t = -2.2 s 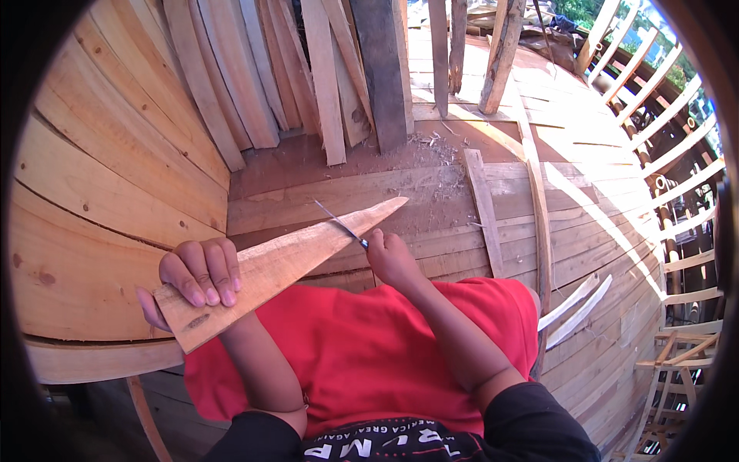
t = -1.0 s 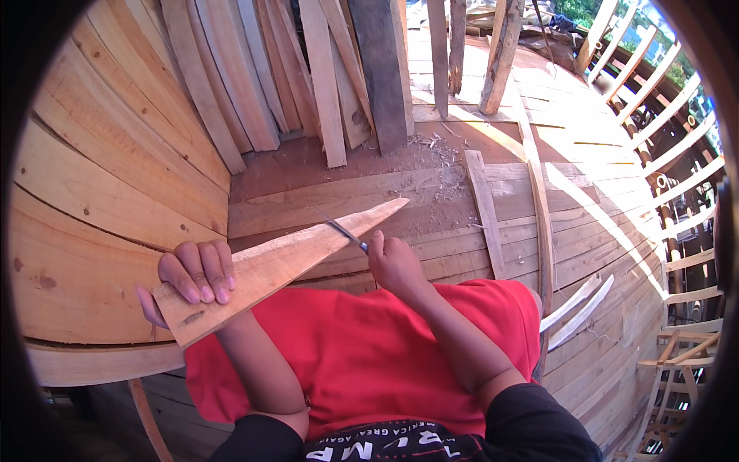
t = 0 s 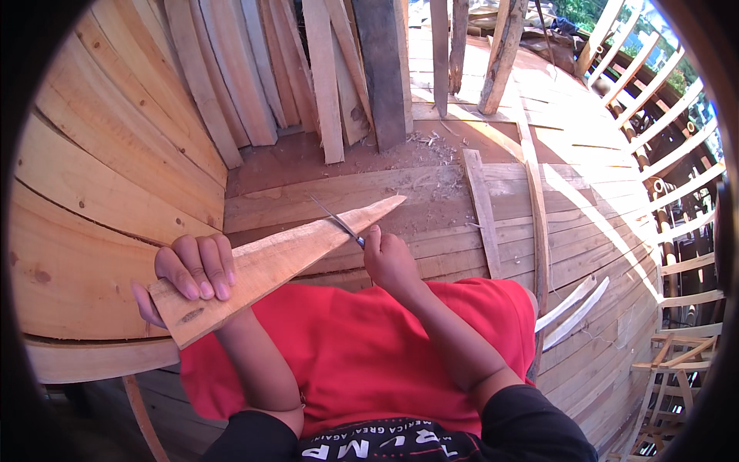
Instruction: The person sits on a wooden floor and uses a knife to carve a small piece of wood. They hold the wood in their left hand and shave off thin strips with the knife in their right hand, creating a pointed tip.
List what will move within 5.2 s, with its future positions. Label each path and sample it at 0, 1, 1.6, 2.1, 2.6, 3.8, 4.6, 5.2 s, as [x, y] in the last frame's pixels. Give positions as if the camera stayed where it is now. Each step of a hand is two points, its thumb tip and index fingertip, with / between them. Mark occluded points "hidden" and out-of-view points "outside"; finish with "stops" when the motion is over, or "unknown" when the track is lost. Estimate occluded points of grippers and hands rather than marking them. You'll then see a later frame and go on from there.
tapered wooden plank: [271, 261] [313, 243] [296, 246] [298, 246] [300, 245] [302, 243] [308, 236] [301, 234]
thin-bladed knife: [351, 232] [396, 208] [372, 223] [355, 233] [363, 226] [399, 209] [393, 212] [391, 210]
left hand: [131, 282]/[189, 295] [166, 265]/[236, 274] [163, 267]/[229, 274] [164, 269]/[231, 277] [165, 268]/[232, 276] [165, 267]/[233, 274] [168, 264]/[228, 266] [165, 261]/[223, 263]
right hand: [380, 225]/[378, 250] [407, 207]/[403, 228] [394, 216]/[394, 240] [383, 224]/[384, 250] [393, 216]/[390, 241] [410, 213]/[408, 230] [405, 210]/[398, 234] [405, 210]/[401, 232]

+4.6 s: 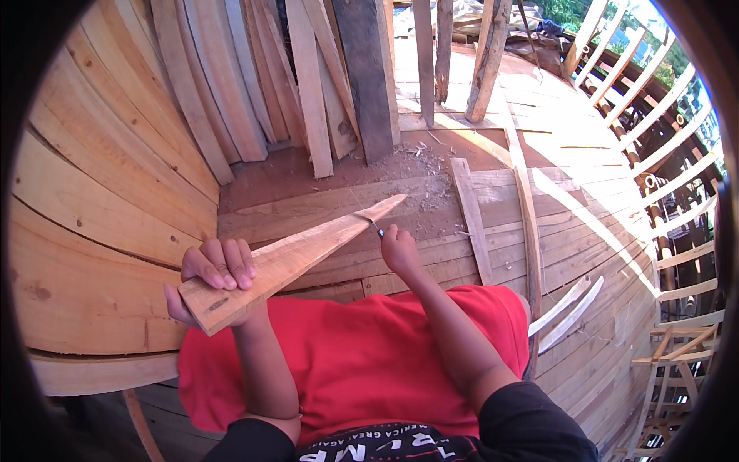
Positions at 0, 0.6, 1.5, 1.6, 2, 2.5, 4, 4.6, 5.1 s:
thin-bladed knife: [375, 225] [373, 224] [375, 221] [370, 224] [400, 216] [373, 224] [334, 235] [374, 220] [384, 220]
left hand: [160, 286]/[214, 286] [157, 284]/[210, 284] [160, 282]/[213, 284] [159, 284]/[210, 284] [165, 290]/[225, 290] [161, 284]/[212, 283] [156, 269]/[198, 268] [157, 272]/[200, 270] [160, 284]/[214, 281]
right hand: [386, 223]/[381, 246] [387, 223]/[385, 244] [390, 222]/[386, 244] [384, 225]/[381, 249] [408, 217]/[405, 237] [386, 222]/[383, 243] [358, 229]/[361, 249] [376, 224]/[386, 246] [389, 225]/[394, 247]

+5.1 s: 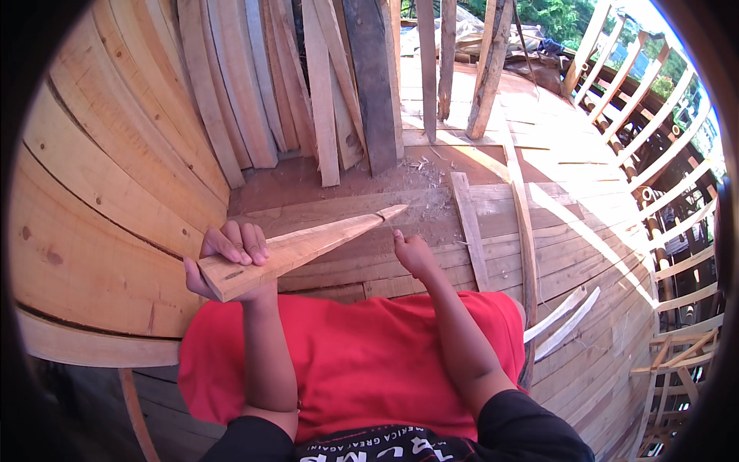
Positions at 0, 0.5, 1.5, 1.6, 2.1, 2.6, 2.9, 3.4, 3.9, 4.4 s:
thin-bladed knife: [390, 226] [382, 228] [396, 228] [385, 228] [369, 233] [373, 232] [378, 230] [383, 232] [377, 231] [371, 233]
right hand: [394, 231]/[398, 253] [386, 233]/[393, 257] [401, 226]/[398, 246] [395, 227]/[391, 249] [381, 236]/[380, 250] [383, 238]/[383, 250] [388, 234]/[386, 248] [393, 237]/[393, 252] [389, 234]/[390, 253] [386, 233]/[386, 253]

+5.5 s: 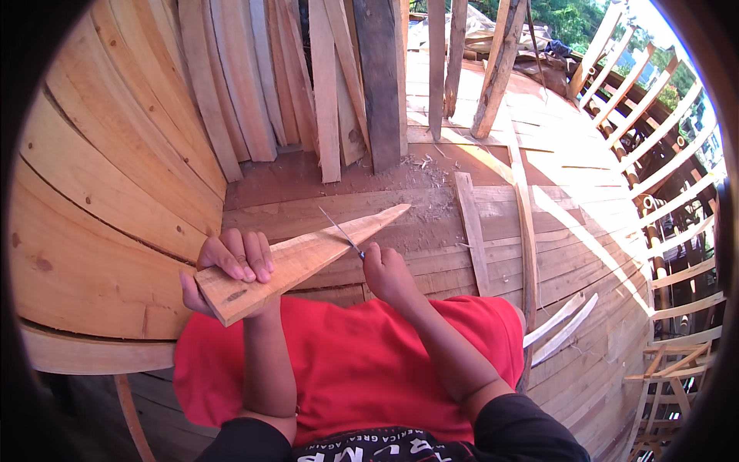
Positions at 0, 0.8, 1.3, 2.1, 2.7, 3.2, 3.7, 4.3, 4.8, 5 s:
tapered wooden plank: [298, 258] [286, 252] [281, 251] [288, 250] [298, 251] [294, 247] [297, 257] [305, 255] [305, 248] [291, 252]
thin-bladed knife: [351, 243] [361, 238] [340, 245] [337, 247] [378, 230] [351, 238] [351, 240] [388, 226] [389, 224] [357, 233]
left hand: [176, 272]/[233, 276] [168, 260]/[218, 265] [168, 255]/[213, 259] [168, 255]/[209, 256] [172, 259]/[217, 258] [170, 256]/[211, 254] [173, 269]/[219, 266] [176, 267]/[223, 266] [175, 259]/[216, 257] [171, 265]/[211, 261]
right hand: [376, 243]/[375, 260] [380, 238]/[380, 260] [365, 241]/[367, 267] [365, 239]/[368, 268] [388, 233]/[383, 253] [372, 235]/[370, 261] [376, 239]/[374, 261] [397, 232]/[398, 246] [397, 229]/[394, 247] [381, 233]/[381, 252]

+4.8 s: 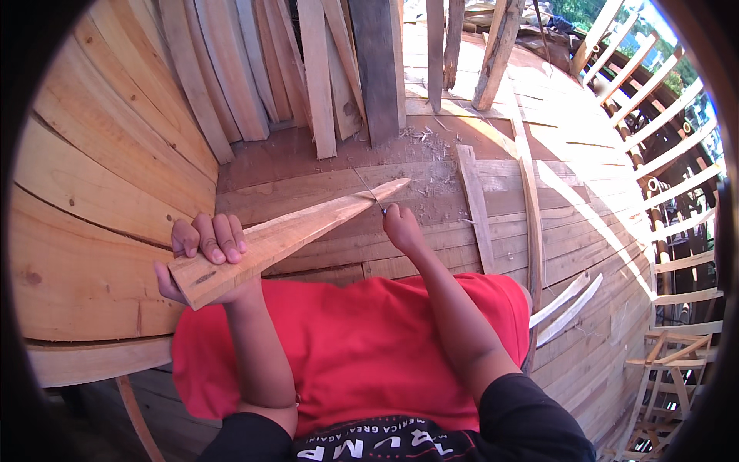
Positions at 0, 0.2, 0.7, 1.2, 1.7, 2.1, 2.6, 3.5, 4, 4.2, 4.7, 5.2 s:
tapered wooden plank: [282, 236] [268, 242] [269, 243] [273, 242] [271, 237] [273, 240] [266, 228] [269, 234] [272, 227] [262, 234] [267, 232] [280, 229]
thin-bladed knife: [376, 201] [344, 213] [340, 216] [353, 207] [368, 202] [343, 220] [340, 218] [359, 205] [361, 200] [338, 202] [352, 206] [372, 198]
left hand: [150, 264]/[191, 256] [147, 271]/[186, 261] [149, 271]/[189, 261] [149, 271]/[191, 262] [148, 266]/[188, 256] [150, 266]/[188, 257] [147, 251]/[179, 244] [153, 250]/[186, 247] [150, 253]/[186, 246] [146, 258]/[180, 250] [148, 254]/[183, 247] [154, 255]/[189, 248]
right hand: [385, 206]/[383, 224] [368, 211]/[370, 231] [366, 212]/[366, 235] [372, 210]/[372, 230] [377, 205]/[377, 227] [359, 216]/[359, 243] [357, 211]/[360, 234] [365, 211]/[374, 234] [366, 209]/[378, 229] [354, 211]/[368, 236] [362, 214]/[370, 234] [374, 209]/[385, 230]

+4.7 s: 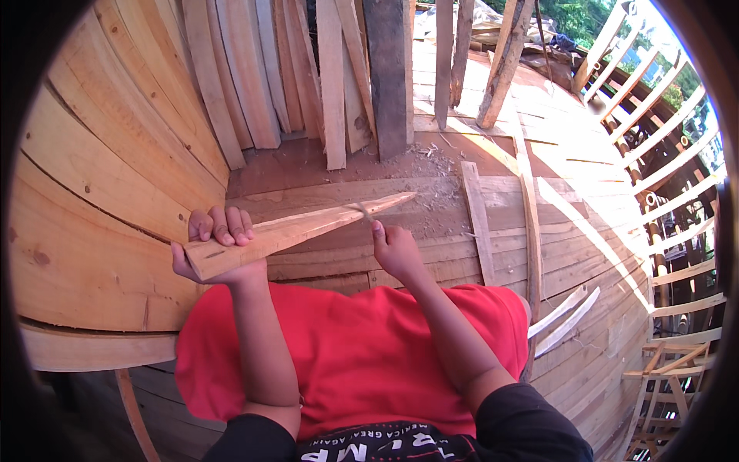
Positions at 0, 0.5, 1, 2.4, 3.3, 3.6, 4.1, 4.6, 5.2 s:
tapered wooden plank: [291, 231] [305, 229] [289, 230] [303, 236] [301, 231] [307, 235] [289, 231] [294, 237] [290, 231]
thin-bladed knife: [368, 215] [387, 209] [375, 203] [384, 212] [402, 208] [391, 211] [372, 201] stops
right hand: [378, 222]/[383, 242] [389, 218]/[397, 240] [389, 211]/[396, 233] [390, 217]/[399, 240] [403, 211]/[410, 236] [394, 215]/[399, 240] [382, 212]/[392, 239] [391, 209]/[397, 236] [383, 212]/[392, 242]

